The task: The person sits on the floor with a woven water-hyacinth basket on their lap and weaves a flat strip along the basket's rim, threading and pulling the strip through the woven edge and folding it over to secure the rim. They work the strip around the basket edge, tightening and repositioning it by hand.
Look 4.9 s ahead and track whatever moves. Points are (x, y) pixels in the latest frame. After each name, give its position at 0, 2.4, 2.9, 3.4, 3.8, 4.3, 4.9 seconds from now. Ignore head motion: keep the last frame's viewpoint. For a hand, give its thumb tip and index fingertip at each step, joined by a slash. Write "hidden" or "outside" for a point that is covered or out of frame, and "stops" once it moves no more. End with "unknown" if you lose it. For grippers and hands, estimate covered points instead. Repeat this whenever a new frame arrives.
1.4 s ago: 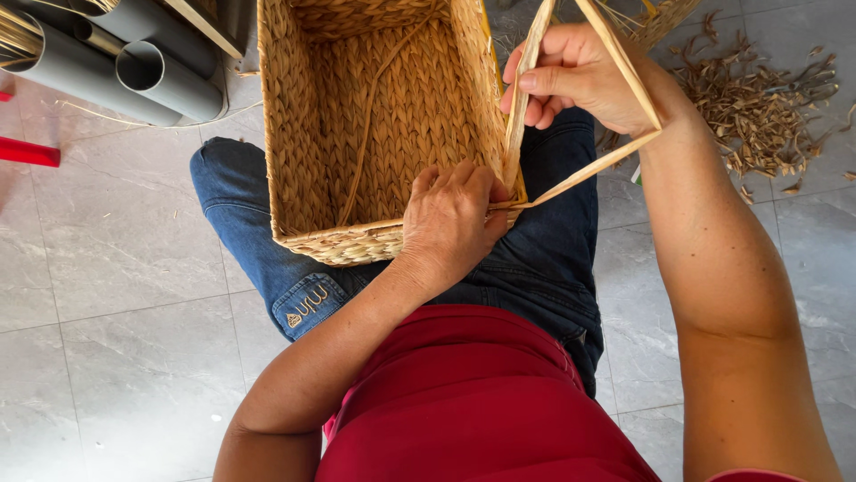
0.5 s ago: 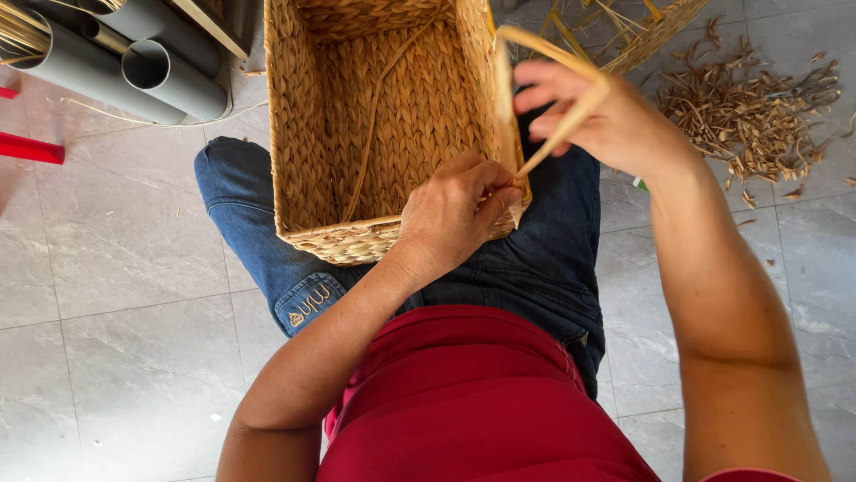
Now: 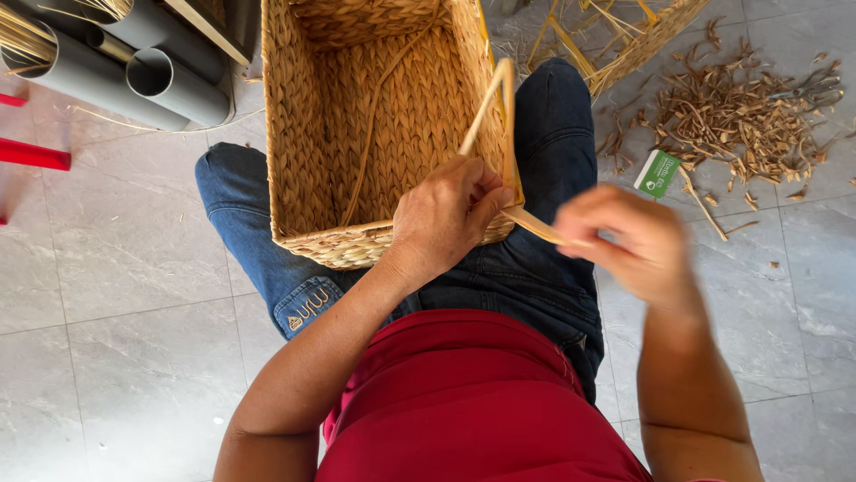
flat pale water-hyacinth strip: (506, 78) (731, 88) (705, 121) (597, 146) (583, 156) (577, 161) (572, 234)
left hand: (508, 196)/(487, 195) (515, 216)/(503, 202) (505, 212)/(494, 203) (503, 222)/(489, 197) (496, 231)/(498, 198) (535, 227)/(513, 202) (516, 195)/(495, 193)
right hand: (571, 243)/(580, 233) outside (675, 6)/(661, 7) (529, 85)/(521, 87) (496, 105)/(490, 108) (570, 153)/(568, 130) (668, 278)/(692, 261)

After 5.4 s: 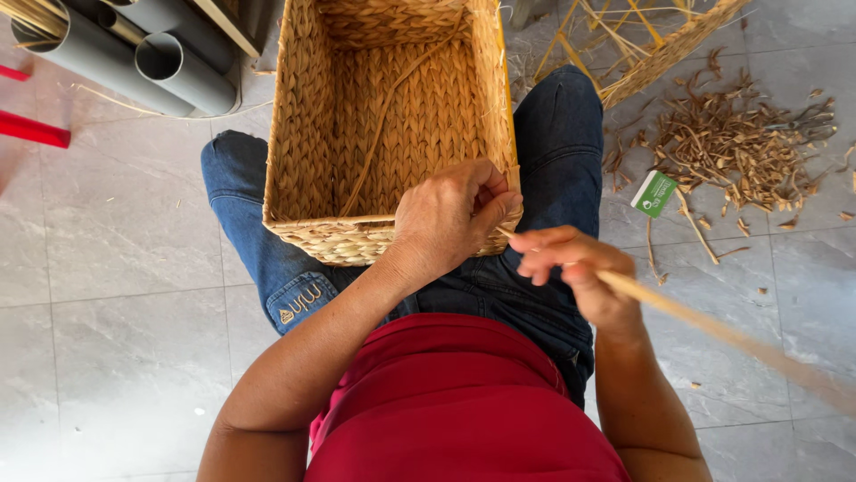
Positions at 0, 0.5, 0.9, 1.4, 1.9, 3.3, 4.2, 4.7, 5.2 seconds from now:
woven water-hyacinth basket: (392, 123) (392, 129) (391, 127) (393, 132) (393, 124) (409, 95) (397, 64) (378, 64) (366, 79)
flat pale water-hyacinth strip: (662, 304) (685, 271) (695, 221) (690, 203) (689, 180) (657, 41) (484, 8) outside outside
left hand: (516, 200)/(493, 198) (493, 234)/(497, 213) (483, 244)/(477, 214) (463, 242)/(453, 212) (513, 236)/(490, 200) (239, 122)/(260, 135) (288, 175)/(280, 155) (292, 164)/(268, 144) (265, 169)/(251, 155)
right hand: (604, 278)/(560, 266) outside/(759, 317) (846, 202)/(766, 250) (797, 177)/(736, 226) (783, 149)/(731, 200) (517, 111)/(509, 114) outside outside outside

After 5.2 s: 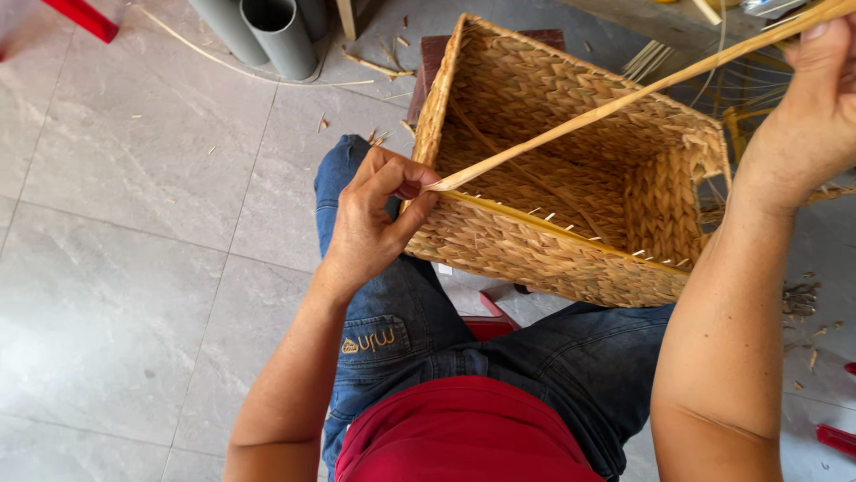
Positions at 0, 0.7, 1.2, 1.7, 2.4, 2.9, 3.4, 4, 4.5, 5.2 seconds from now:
woven water-hyacinth basket: (564, 167) (580, 172) (574, 171) (580, 167) (592, 161) (600, 157) (605, 154) (608, 149) (607, 148) (614, 141)
flat pale water-hyacinth strip: (642, 92) (544, 57) (516, 72) (513, 69) (494, 64) (483, 66) (465, 112) (421, 304) (390, 324) (497, 391)
left hand: (434, 194)/(431, 180) (434, 202)/(433, 188) (424, 210)/(415, 174) (435, 195)/(426, 175) (430, 201)/(404, 200) (433, 203)/(424, 200) (415, 176)/(419, 164) (428, 180)/(431, 164) (429, 168)/(426, 161) (437, 167)/(448, 143)
right hand: (849, 29)/(808, 39) (533, 71)/(510, 83) (500, 86)/(486, 98) (503, 84)/(488, 98) (470, 116)/(460, 119) (463, 127)/(452, 131) (500, 119)/(504, 90) (419, 472)/(418, 465) (405, 286)/(401, 264) (461, 376)/(452, 354)

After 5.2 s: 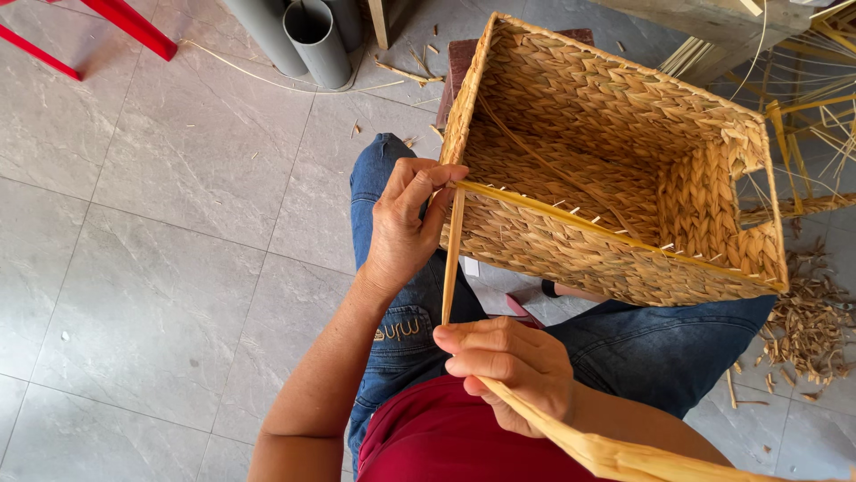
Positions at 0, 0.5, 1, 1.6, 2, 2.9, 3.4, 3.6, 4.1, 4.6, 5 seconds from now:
flat pale water-hyacinth strip: (498, 388) (589, 37) (596, 48) (568, 42) (537, 48) (540, 54) (509, 85) (511, 99) (459, 275) (484, 329) (646, 324)
left hand: (451, 189)/(460, 169) (470, 169)/(464, 162) (471, 182)/(463, 171) (468, 182)/(460, 173) (465, 183)/(461, 169) (460, 190)/(462, 176) (460, 194)/(465, 167) (471, 179)/(466, 167) (472, 173)/(461, 170) (471, 166)/(458, 161) (472, 184)/(486, 179)
right hand: (463, 374)/(457, 355) outside unknown

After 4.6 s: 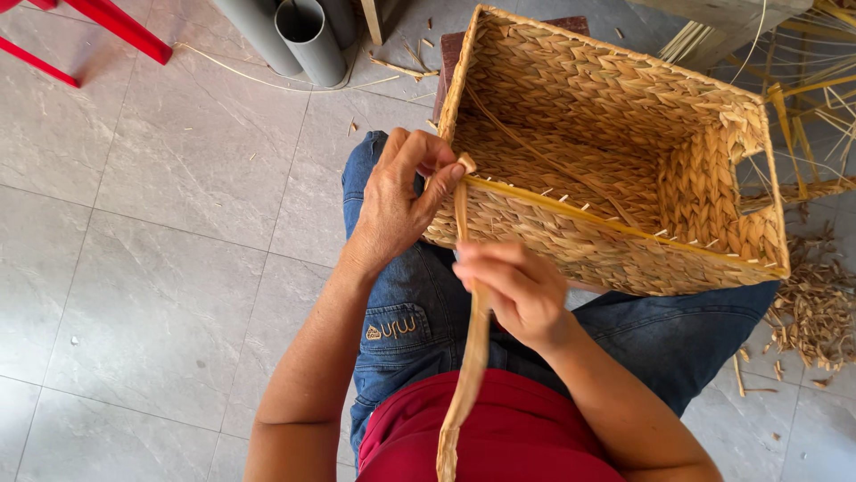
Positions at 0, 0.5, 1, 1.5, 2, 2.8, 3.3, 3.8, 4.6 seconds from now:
flat pale water-hyacinth strip: (477, 328) (638, 320) (570, 40) (585, 53) (551, 66) (520, 80) (509, 105) (481, 318) (575, 360)
left hand: (460, 166)/(447, 161) (462, 184)/(476, 178) (475, 168)/(472, 171) (472, 170)/(470, 177) (468, 190)/(465, 178) (471, 179)/(463, 174) (470, 167)/(461, 174) (473, 169)/(462, 173) (465, 184)/(485, 169)
right hand: (465, 277)/(460, 266) (649, 322)/(621, 308) unknown

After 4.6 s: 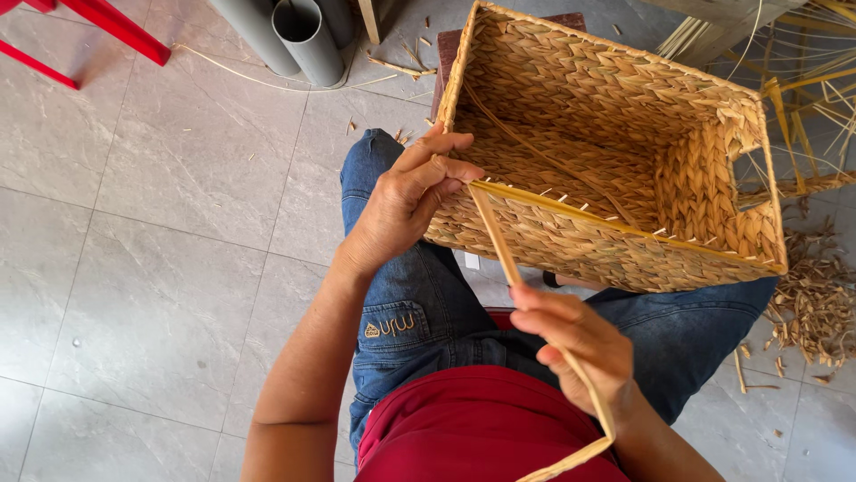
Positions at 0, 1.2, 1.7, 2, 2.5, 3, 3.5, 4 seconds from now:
flat pale water-hyacinth strip: (568, 359) (574, 58) (545, 85) (521, 85) (517, 107) (538, 325) (556, 338) (526, 355)
left hand: (459, 185)/(480, 170) (483, 198)/(479, 175) (474, 199)/(467, 181) (467, 198)/(466, 171) (470, 163)/(462, 167) (476, 164)/(464, 168) (470, 166)/(465, 161) (463, 189)/(479, 182)

